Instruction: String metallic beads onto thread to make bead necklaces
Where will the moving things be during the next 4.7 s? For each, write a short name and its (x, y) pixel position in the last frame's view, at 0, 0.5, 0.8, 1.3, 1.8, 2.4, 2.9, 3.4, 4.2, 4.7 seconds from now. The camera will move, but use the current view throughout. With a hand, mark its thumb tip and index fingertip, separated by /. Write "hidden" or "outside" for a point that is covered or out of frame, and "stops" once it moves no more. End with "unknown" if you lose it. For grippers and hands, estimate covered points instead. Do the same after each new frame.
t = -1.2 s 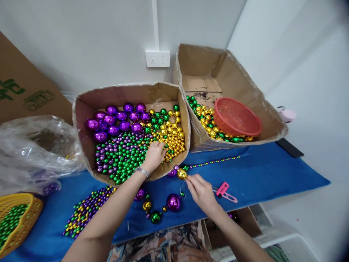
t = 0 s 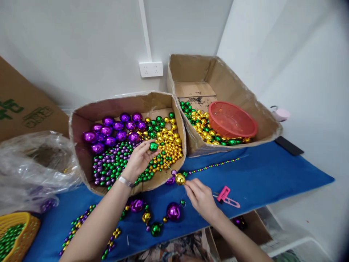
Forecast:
long beading needle: (175, 173) (169, 176) (168, 177) (169, 179) (174, 183) (183, 177) (177, 180) (177, 180) (177, 181) (191, 174)
medium gold bead: (180, 179) (176, 184) (175, 185) (175, 185) (179, 189) (187, 185) (183, 188) (184, 188) (184, 188) (181, 203)
small purple bead: (174, 172) (170, 178) (169, 179) (169, 178) (176, 178) (184, 178) (179, 181) (179, 181) (179, 182) hidden
medium green bead: (153, 146) (155, 160) (154, 163) (159, 172) (168, 179) (179, 173) (173, 176) (173, 177) (174, 179) (185, 197)
small gold bead: hidden hidden hidden hidden hidden hidden (162, 162) (165, 167) (169, 172) hidden
left hand: (151, 143)/(155, 140) (153, 159)/(154, 156) (155, 161)/(154, 160) (165, 174)/(161, 164) (172, 182)/(168, 172) (167, 161)/(168, 164) (162, 162)/(163, 159) (164, 167)/(165, 163) (169, 172)/(169, 168) (188, 177)/(188, 175)
right hand: (187, 186)/(183, 187) (184, 191)/(180, 191) (184, 192)/(180, 193) (183, 192)/(179, 193) (185, 194)/(182, 185) (194, 192)/(192, 181) (191, 193)/(187, 183) (192, 194)/(186, 183) (191, 194)/(186, 185) (197, 188)/(191, 178)

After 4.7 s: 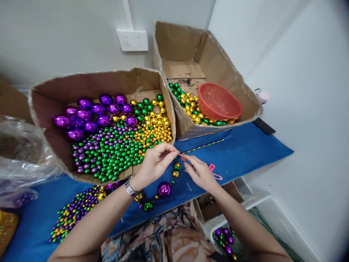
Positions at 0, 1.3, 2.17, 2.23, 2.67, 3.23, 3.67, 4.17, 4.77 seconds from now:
purple, green and gold bead necklace: (154, 195) (155, 197) (146, 197) (145, 200) (145, 196) (143, 199) stops
long beading needle: (180, 154) (217, 125) (224, 128) (224, 128) (231, 127) (202, 148) (175, 157) (157, 162) (158, 166)
large purple bead: (131, 122) (131, 122) (131, 122) (131, 122) (131, 122) (131, 122) (129, 119) (140, 146) (143, 152)
left hand: (178, 155)/(177, 154) (183, 159)/(186, 165) (174, 199)/(174, 178) (171, 201)/(172, 181) (161, 200)/(163, 184) (144, 159)/(144, 155) (135, 117)/(131, 114) (130, 139)/(137, 139) (147, 149)/(143, 143)
right hand: (186, 166)/(180, 158) (206, 145)/(199, 145) (214, 147)/(209, 145) (216, 145)/(212, 144) (222, 139)/(220, 139) (203, 153)/(200, 148) (178, 164)/(171, 159) (171, 174)/(164, 170) (168, 178)/(164, 175)

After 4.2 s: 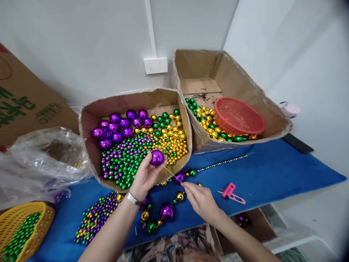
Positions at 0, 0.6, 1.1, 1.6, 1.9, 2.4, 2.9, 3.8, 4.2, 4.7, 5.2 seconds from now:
long beading needle: (173, 175) (174, 180) (181, 182) (184, 187) (184, 184) (189, 182) (188, 176) (184, 173) (183, 173) (197, 175) (195, 179)
large purple bead: (157, 158) (161, 164) (173, 173) (178, 183) (190, 189) (194, 187) (195, 184) (192, 181) (192, 181) (200, 181) (201, 189)
small green bead: hidden hidden hidden hidden hidden hidden hidden (174, 159) (176, 163) (196, 174) hidden
left hand: (150, 151)/(156, 151) (166, 162)/(161, 156) (178, 175)/(173, 165) (181, 187)/(177, 174) (164, 169)/(167, 164) (171, 161)/(173, 161) (159, 151)/(160, 149) (173, 159)/(174, 156) (176, 164)/(175, 159) (195, 172)/(194, 170) (196, 181)/(197, 178)
right hand: (187, 189)/(180, 185) (184, 193)/(180, 190) (184, 189)/(184, 186) (186, 194)/(183, 192) (199, 196)/(197, 201) (204, 194)/(200, 196) (204, 191)/(201, 194) (202, 190)/(196, 190) (203, 190)/(197, 190) (208, 188)/(206, 186) (201, 193)/(194, 185)

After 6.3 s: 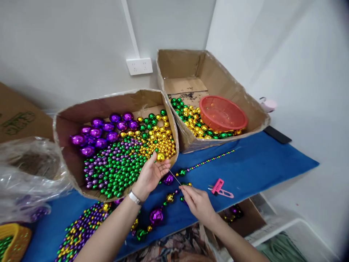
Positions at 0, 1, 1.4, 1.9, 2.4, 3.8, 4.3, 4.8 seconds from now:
medium gold bead: (160, 157) (160, 163) (166, 172) (181, 179) (186, 184) (182, 185) (176, 188) (180, 189)
small purple bead: hidden hidden hidden hidden hidden hidden (152, 164) (162, 171)
left hand: (157, 153)/(165, 158) (154, 160)/(164, 163) (165, 171)/(164, 167) (161, 161)/(164, 160) (157, 149)/(159, 147) (114, 153)/(118, 154) (151, 163)/(153, 160) (161, 171)/(162, 167)
right hand: (184, 191)/(178, 189) (183, 194)/(177, 193) (183, 195)/(178, 196) (188, 192)/(183, 194) (191, 191)/(192, 200) (187, 191)/(184, 194) (182, 195)/(181, 202) (186, 195)/(184, 200)

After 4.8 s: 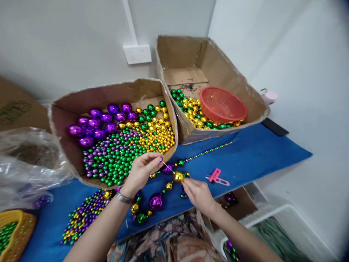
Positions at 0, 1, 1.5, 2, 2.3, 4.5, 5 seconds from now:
purple, green and gold bead necklace: (148, 206) (148, 206) (154, 198) (163, 196) (159, 196) hidden (168, 209)
long beading needle: (171, 170) (195, 177) (239, 139) (232, 160) stops
large purple bead: (186, 190) (186, 190) (184, 192) (188, 190) (190, 190) hidden (179, 186)
medium gold bead: (178, 177) (184, 179) (188, 180) (189, 177) (192, 177) hidden hidden
left hand: (160, 158)/(161, 155) (194, 179)/(196, 179) (194, 168)/(193, 171) (191, 166)/(189, 170) (191, 161)/(190, 163) unknown
right hand: (184, 182)/(182, 186) (197, 180)/(193, 171) (236, 143)/(228, 146) (240, 148)/(243, 147) (236, 140)/(231, 139) unknown

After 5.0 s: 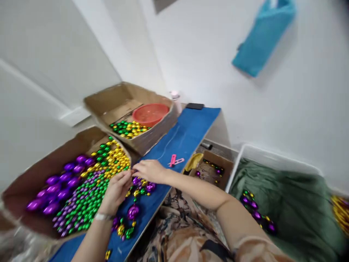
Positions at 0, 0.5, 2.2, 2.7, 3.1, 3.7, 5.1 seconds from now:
purple, green and gold bead necklace: (133, 207) (126, 204) (110, 212) (112, 213) (111, 212) (105, 214) (97, 209)
large purple bead: (150, 187) (150, 187) (150, 187) (150, 187) (150, 187) hidden (131, 180)
right hand: (132, 176)/(134, 171) (128, 180)/(130, 172) (92, 190)/(99, 191) (123, 181)/(123, 185) (129, 181)/(133, 181) (117, 184)/(121, 188) (122, 148)/(126, 152)

